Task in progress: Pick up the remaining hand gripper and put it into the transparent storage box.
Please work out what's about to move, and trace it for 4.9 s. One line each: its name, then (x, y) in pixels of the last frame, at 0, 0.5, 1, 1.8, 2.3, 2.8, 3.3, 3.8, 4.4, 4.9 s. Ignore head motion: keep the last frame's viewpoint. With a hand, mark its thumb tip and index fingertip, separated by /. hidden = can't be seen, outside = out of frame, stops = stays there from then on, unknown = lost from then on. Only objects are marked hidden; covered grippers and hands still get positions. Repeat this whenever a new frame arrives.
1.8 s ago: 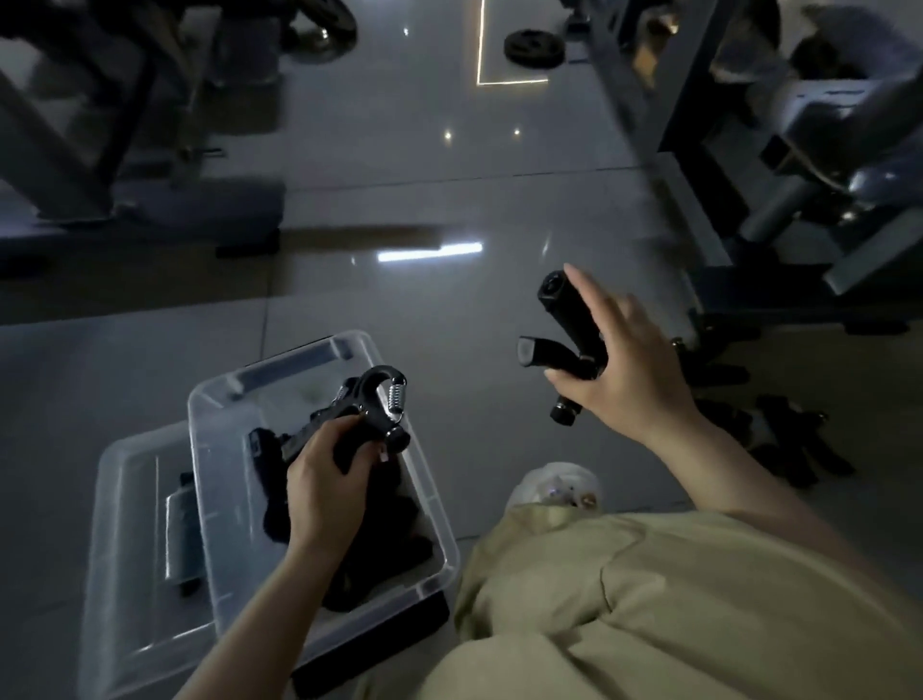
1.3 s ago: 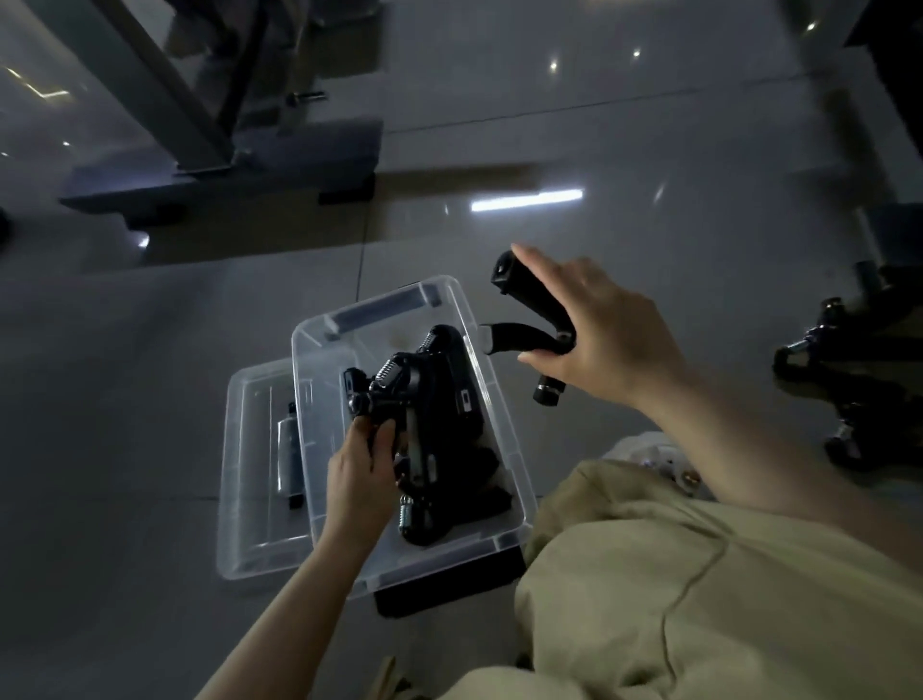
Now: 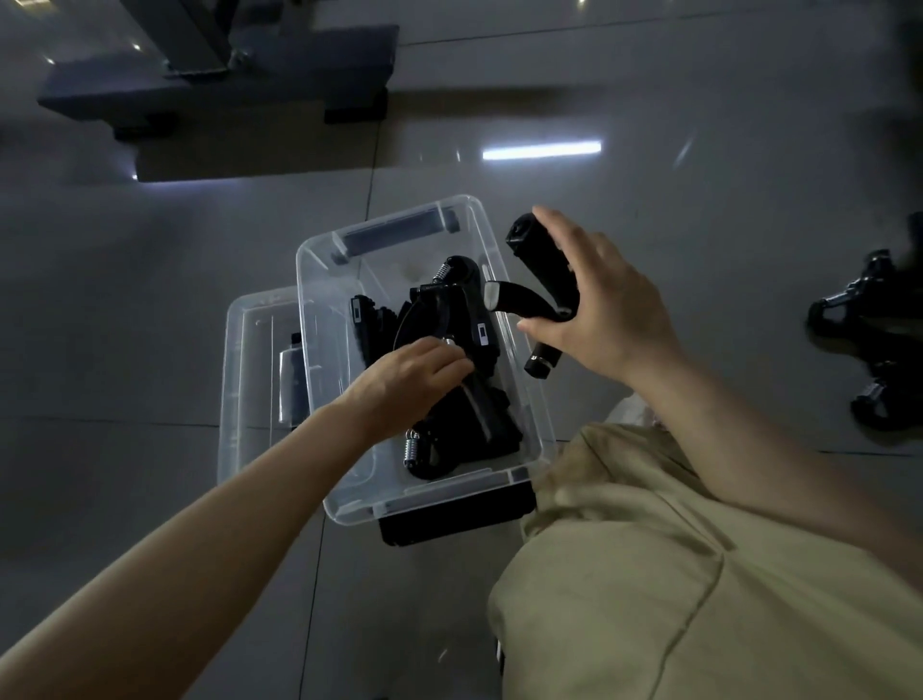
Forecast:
black hand gripper: (469, 393) (442, 404) (437, 400) (449, 428) stops
black hand gripper: (539, 294) (529, 296) (521, 297) (447, 302) (420, 294) (410, 308) (430, 273) (432, 292) (461, 276) (474, 268)
left hand: (446, 376)/(465, 362) (435, 395)/(437, 397) (417, 395)/(414, 389) (393, 393)/(341, 334) (377, 371)/(333, 330) (366, 271)/(356, 251) (362, 244)/(361, 205) (386, 301)/(391, 278) (426, 307)/(454, 296) (419, 254)/(413, 237)
right hand: (518, 319)/(538, 207) (510, 327)/(527, 214) (502, 324)/(513, 214) (403, 294)/(456, 228) (393, 314)/(400, 214) (420, 327)/(404, 240) (456, 277)/(445, 264) (441, 251)/(429, 227) (442, 280)/(430, 255) (465, 268)/(467, 219)

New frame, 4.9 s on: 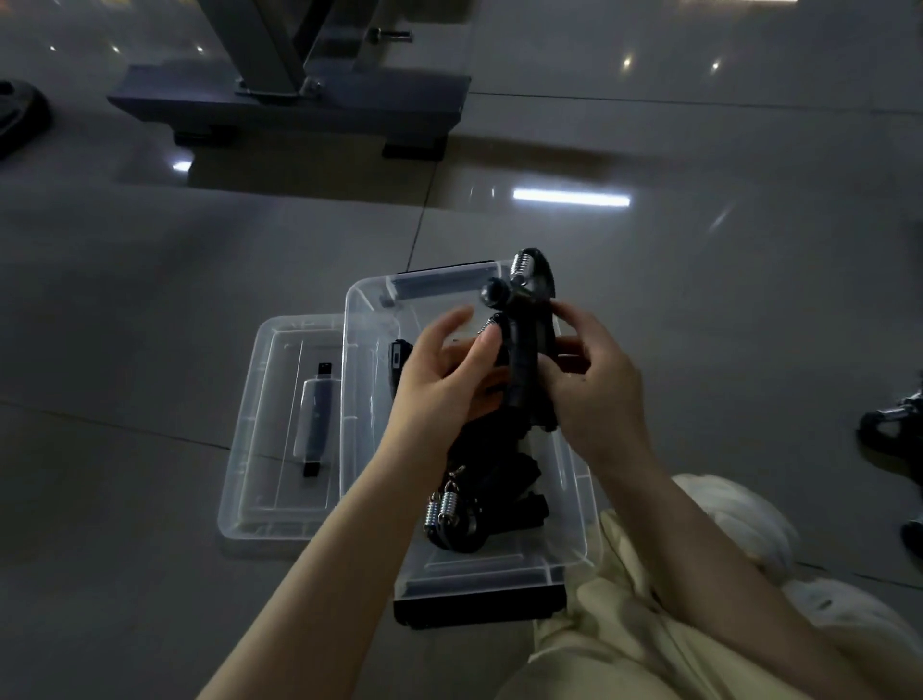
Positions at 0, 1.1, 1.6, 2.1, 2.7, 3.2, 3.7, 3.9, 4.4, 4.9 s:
transparent storage box: (464, 439) (464, 439) (464, 439) (485, 442) (754, 415) (765, 402) stops
black hand gripper: (525, 332) (483, 370) (497, 363) (774, 349) stops
black hand gripper: outside outside outside outside outside outside (879, 521) (888, 508) (897, 379) (788, 381)
black hand gripper: (893, 430) (893, 430) (893, 430) (893, 430) (893, 430) (893, 430) (893, 430) (893, 430) (904, 441) (900, 469)
left hand: (493, 331)/(483, 308) (466, 342)/(466, 329) (509, 391)/(512, 350) (364, 410)/(378, 334) (654, 336)/(686, 277) outside outside/(922, 502) outside outside (922, 390)/(865, 323)
right hand: (532, 347)/(543, 296) (542, 427)/(528, 405) (555, 403)/(554, 343) (571, 433)/(575, 427) (866, 438)/(854, 423) outside outside outside outside outside

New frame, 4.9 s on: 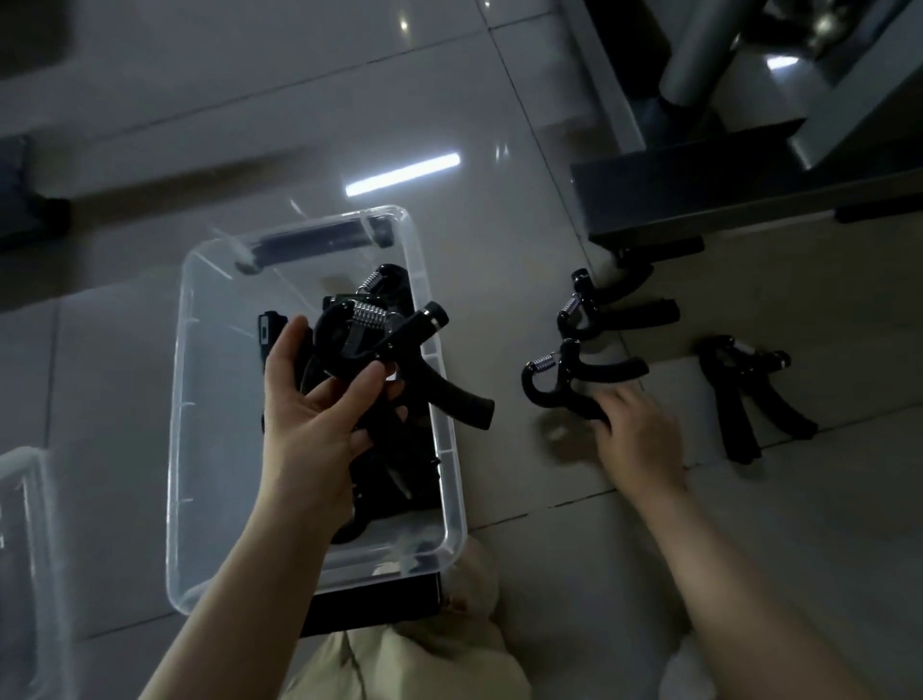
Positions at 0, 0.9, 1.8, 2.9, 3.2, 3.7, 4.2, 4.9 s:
black hand gripper: (389, 364) (204, 437) (177, 435) (244, 349) (251, 362) (291, 370) (282, 379) (282, 379)
black hand gripper: (574, 381) (336, 440) (314, 477) (305, 483) (305, 483) (305, 483) hidden hidden
black hand gripper: (609, 303) (609, 303) (609, 303) (609, 303) (609, 303) (609, 303) (609, 303) (602, 327)
left hand: (374, 368)/(314, 314) (134, 444)/(52, 410) (101, 438)/(33, 405) (199, 369)/(158, 311) (207, 361)/(159, 283) (290, 427)/(259, 343) (378, 366)/(372, 330) (524, 381)/(544, 360)
right hand: (597, 437)/(596, 406) (367, 476)/(368, 481) (316, 472)/(315, 435) (220, 321)/(227, 307) (234, 320)/(236, 303) (309, 374)/(293, 324) (477, 304)/(473, 296) (623, 370)/(617, 351)

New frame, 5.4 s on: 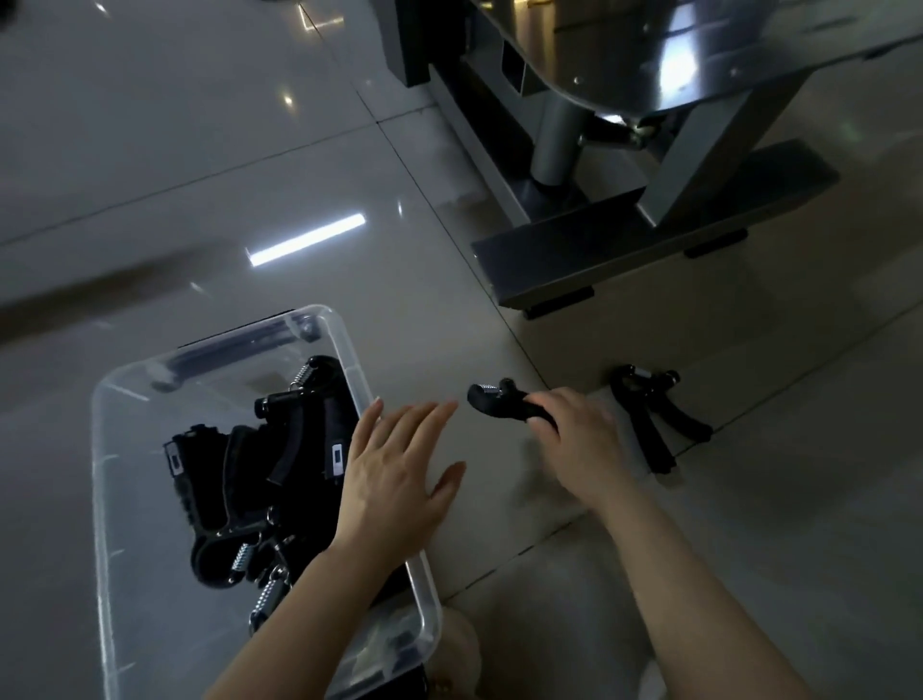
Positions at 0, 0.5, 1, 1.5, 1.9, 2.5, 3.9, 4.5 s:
black hand gripper: (512, 404) (432, 499) (165, 502) (193, 478) (243, 440) (307, 397) (297, 414) (297, 414)
black hand gripper: (653, 410) (653, 410) (653, 410) (653, 410) (653, 410) (653, 410) (652, 406) (567, 422)
left hand: (463, 462)/(452, 402) (378, 535)/(363, 497) (78, 581)/(72, 579) (37, 455)/(136, 458) (228, 480)/(206, 435) (273, 415)/(295, 423) (471, 479)/(459, 442) (454, 480)/(449, 454)
right hand: (533, 413)/(527, 395) (442, 518)/(440, 441) (223, 504)/(234, 424) (257, 494)/(266, 456) (273, 436)/(273, 453) (274, 451)/(281, 434) (629, 443)/(650, 423) (566, 461)/(576, 439)

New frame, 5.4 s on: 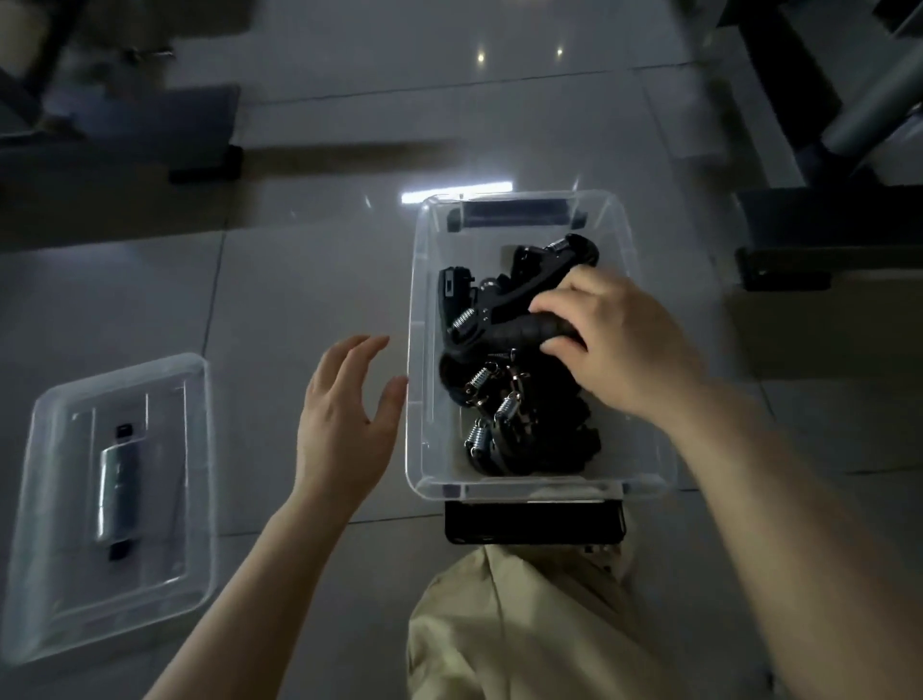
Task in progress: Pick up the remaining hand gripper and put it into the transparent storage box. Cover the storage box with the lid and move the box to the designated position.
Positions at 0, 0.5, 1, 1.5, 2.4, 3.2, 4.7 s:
transparent lid with black handle: (115, 498) (115, 498) (115, 498) (115, 498) (115, 498) (190, 318) (522, 344)
black hand gripper: (512, 318) (471, 305) (470, 308) (470, 316) (456, 335) hidden hidden
left hand: (404, 374)/(387, 336) (461, 346)/(440, 298) (481, 362)/(451, 283) (473, 360)/(459, 326) (207, 561)/(179, 530) outside/(20, 465) (421, 385)/(395, 355)
right hand: (545, 342)/(536, 304) (447, 272)/(448, 236) (509, 305)/(471, 272) (520, 315)/(487, 274) (310, 511)/(306, 495) (305, 388)/(361, 347) (643, 388)/(662, 339)

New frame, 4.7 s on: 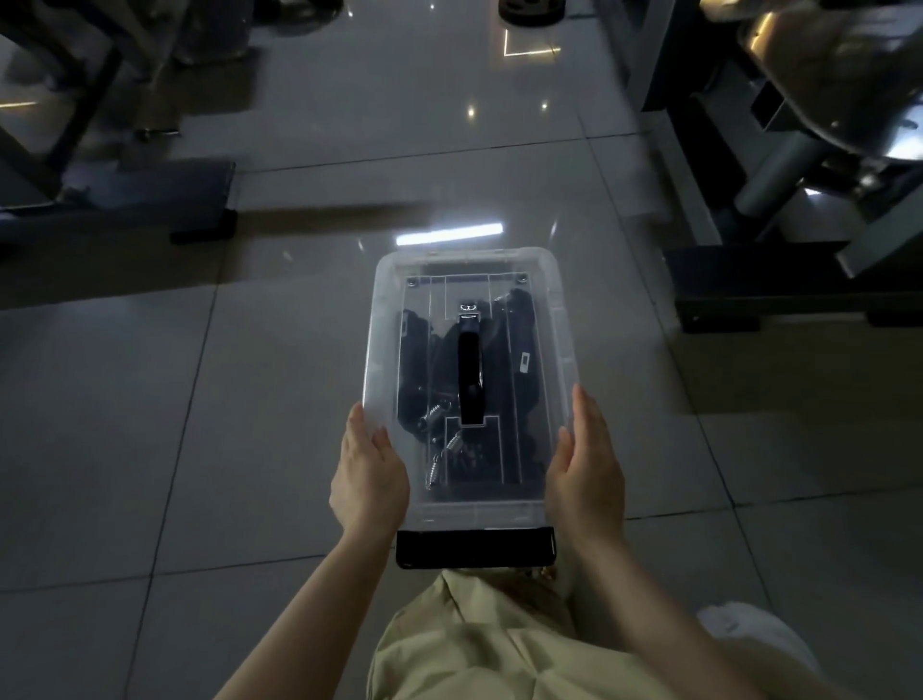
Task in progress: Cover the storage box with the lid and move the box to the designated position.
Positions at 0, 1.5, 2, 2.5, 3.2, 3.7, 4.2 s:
transparent storage box: (470, 411) (645, 420) (757, 470) (756, 468) (756, 469) outside outside
transparent lid with black handle: (470, 387) (663, 402) (796, 456) (798, 454) (798, 456) outside outside
left hand: (372, 426)/(353, 400) (552, 328)/(525, 338) (685, 385)/(623, 356) (680, 386)/(613, 340) (673, 395)/(641, 375) outside outside
right hand: (562, 425)/(578, 382) (816, 429)/(796, 451) outside outside outside outside outside

